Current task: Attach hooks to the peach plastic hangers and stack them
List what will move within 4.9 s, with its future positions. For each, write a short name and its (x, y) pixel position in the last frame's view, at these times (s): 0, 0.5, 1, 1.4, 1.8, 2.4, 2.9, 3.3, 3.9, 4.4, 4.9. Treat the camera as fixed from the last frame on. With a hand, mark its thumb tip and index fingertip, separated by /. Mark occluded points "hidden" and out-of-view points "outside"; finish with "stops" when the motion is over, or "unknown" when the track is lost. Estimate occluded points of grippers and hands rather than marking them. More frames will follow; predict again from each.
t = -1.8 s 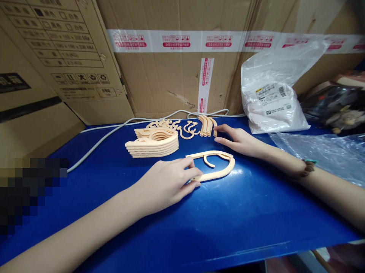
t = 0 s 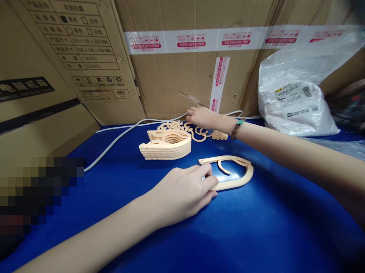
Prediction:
peach plastic folding hanger: (229, 172) (232, 174) (233, 175) (231, 174) (230, 174) (233, 174) (232, 174) (232, 174) (231, 182) (226, 173) (233, 164)
peach plastic hook piece: hidden hidden hidden hidden hidden hidden hidden hidden (217, 168) (201, 164) (202, 164)
left hand: (214, 191)/(210, 188) (219, 192)/(221, 180) (220, 189)/(219, 180) (219, 191)/(218, 182) (220, 193)/(218, 185) (218, 188)/(218, 180) (217, 188)/(217, 181) (217, 188)/(217, 181) (223, 177)/(216, 159) (204, 167)/(198, 167) (205, 168)/(201, 168)
right hand: (191, 119)/(190, 121) (220, 111)/(216, 112) (216, 127)/(213, 124) (191, 134)/(187, 135) (204, 124)/(200, 122) (226, 136)/(231, 136) (229, 134)/(233, 135) (229, 134)/(233, 136) (232, 165)/(223, 162) (227, 192)/(225, 190) (225, 188)/(227, 186)

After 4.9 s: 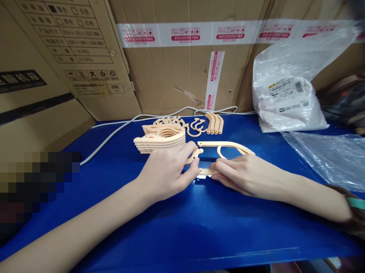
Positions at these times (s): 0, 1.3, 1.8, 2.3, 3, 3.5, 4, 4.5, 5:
peach plastic folding hanger: (224, 155) (226, 146) (225, 148) (222, 153) (222, 151) (225, 149) (225, 149) (225, 149) (223, 151)
peach plastic hook piece: (194, 155) (196, 163) (199, 164) (201, 168) (202, 168) (198, 167) (197, 168) (198, 169) (195, 177)
left hand: (196, 159)/(193, 160) (202, 169)/(192, 173) (205, 170)/(189, 168) (203, 172)/(188, 172) (202, 173)/(190, 173) (203, 170)/(190, 172) (201, 170)/(189, 173) (199, 171)/(189, 175) (200, 177)/(190, 179)
right hand: (215, 178)/(218, 176) (216, 169)/(210, 163) (215, 172)/(209, 167) (214, 174)/(210, 175) (214, 174)/(211, 174) (214, 173)/(213, 171) (213, 173)/(215, 172) (214, 174)/(214, 172) (214, 178)/(212, 175)

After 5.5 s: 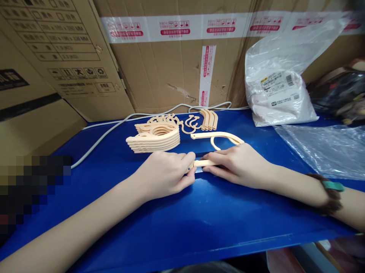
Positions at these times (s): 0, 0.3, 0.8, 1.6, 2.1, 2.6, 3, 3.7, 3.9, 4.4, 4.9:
peach plastic folding hanger: (217, 145) (216, 145) (212, 145) (214, 156) (211, 153) (212, 157) (213, 156) (212, 154) (213, 155) (214, 159) (212, 170)
peach plastic hook piece: (189, 168) (189, 164) (186, 158) (192, 164) (192, 150) (203, 173) (204, 172) (202, 171) (201, 168) (197, 163) (196, 161)
left hand: (192, 166)/(185, 170) (191, 164)/(184, 167) (187, 160)/(181, 161) (189, 169)/(193, 175) (185, 162)/(200, 163) (190, 163)/(201, 155) (205, 189)/(203, 163) (198, 178)/(203, 165) (197, 174)/(202, 163) (194, 165)/(197, 159) (199, 169)/(196, 159)
right hand: (207, 168)/(206, 165) (208, 167)/(206, 161) (217, 140)/(213, 144) (215, 144)/(212, 148) (216, 144)/(210, 145) (215, 145)/(210, 144) (216, 145)/(209, 145) (215, 148)/(211, 148) (214, 150)/(215, 151) (217, 158)/(223, 161) (211, 174)/(222, 175)

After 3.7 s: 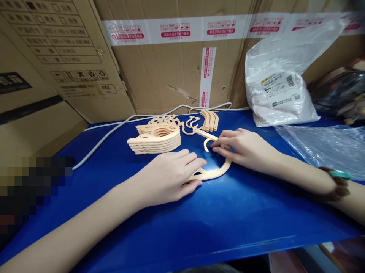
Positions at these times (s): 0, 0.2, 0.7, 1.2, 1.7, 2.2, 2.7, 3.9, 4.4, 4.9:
peach plastic folding hanger: (213, 155) (214, 156) (215, 160) (213, 172) (197, 177) (191, 172) (189, 171) (187, 170) stops
peach plastic hook piece: (203, 172) (202, 170) (198, 164) (197, 162) (198, 161) (198, 160) (197, 160) hidden hidden hidden
left hand: (199, 179)/(204, 166) (198, 175)/(203, 164) (195, 167)/(198, 160) (200, 171)/(197, 160) (197, 167)/(199, 159) (190, 164)/(196, 161) (187, 165)/(187, 167) (211, 188)/(211, 169) (208, 182)/(205, 180) (207, 183)/(204, 179)
right hand: (216, 149)/(212, 149) (215, 151)/(215, 152) (217, 159)/(224, 162) (212, 175)/(223, 176) (209, 188)/(207, 186) (210, 164)/(205, 159) (209, 169)/(209, 166) (212, 151)/(213, 154) (203, 128)/(206, 130) (176, 118)/(183, 118)

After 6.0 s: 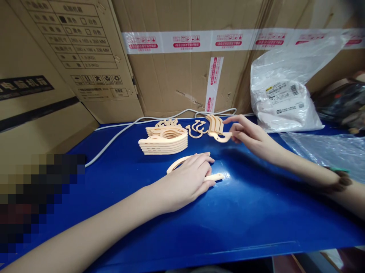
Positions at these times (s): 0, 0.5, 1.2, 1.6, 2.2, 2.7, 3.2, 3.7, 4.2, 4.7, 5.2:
peach plastic folding hanger: (194, 168) (194, 165) (193, 162) (193, 161) (194, 162) (195, 164) (194, 164) (194, 164) (195, 164) (196, 166) (212, 180)
peach plastic hook piece: (221, 136) (230, 154) (222, 158) (224, 161) (224, 161) (224, 163) (222, 164) (223, 165) (227, 168) (233, 172) (257, 197)
left hand: (217, 181)/(209, 184) (216, 176)/(208, 180) (213, 169)/(209, 171) (215, 172)/(211, 174) (216, 170)/(209, 173) (217, 172)/(215, 176) (216, 173)/(216, 175) (216, 174)/(216, 176) (216, 175)/(215, 179) (219, 178)/(222, 177) (214, 176)/(219, 181)
right hand: (232, 130)/(223, 125) (222, 157)/(238, 162) (221, 159)/(232, 167) (217, 168)/(227, 171) (217, 168)/(228, 172) (219, 171)/(229, 172) (219, 170)/(227, 169) (220, 171)/(227, 168) (221, 174)/(226, 169) (223, 177)/(228, 174) (239, 220)/(265, 200)

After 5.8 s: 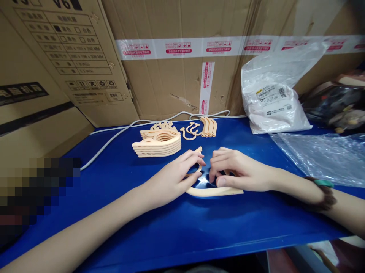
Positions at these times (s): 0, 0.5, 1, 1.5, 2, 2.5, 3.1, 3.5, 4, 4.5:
peach plastic folding hanger: (206, 177) (206, 176) (198, 193) (197, 192) (200, 177) (198, 174) (199, 174) (199, 174) (201, 177) (205, 170)
peach plastic hook piece: (228, 177) (227, 173) (215, 202) (214, 210) (210, 183) (203, 175) (201, 178) (202, 176) (208, 175) (212, 165)
left hand: (201, 173)/(207, 170) (200, 172)/(206, 170) (199, 171)/(206, 168) (199, 172)/(205, 169) (200, 174)/(206, 171) (196, 169)/(205, 171) (190, 166)/(202, 170) (193, 167)/(202, 165) (190, 165)/(201, 163) (190, 173)/(204, 158)
right hand: (215, 184)/(214, 186) (211, 164)/(217, 162) (210, 236)/(215, 206) (214, 235)/(211, 214) (220, 192)/(208, 194) (219, 177)/(206, 180) (220, 172)/(205, 177) (218, 167)/(206, 167) (216, 161)/(214, 163) (211, 188)/(200, 155)

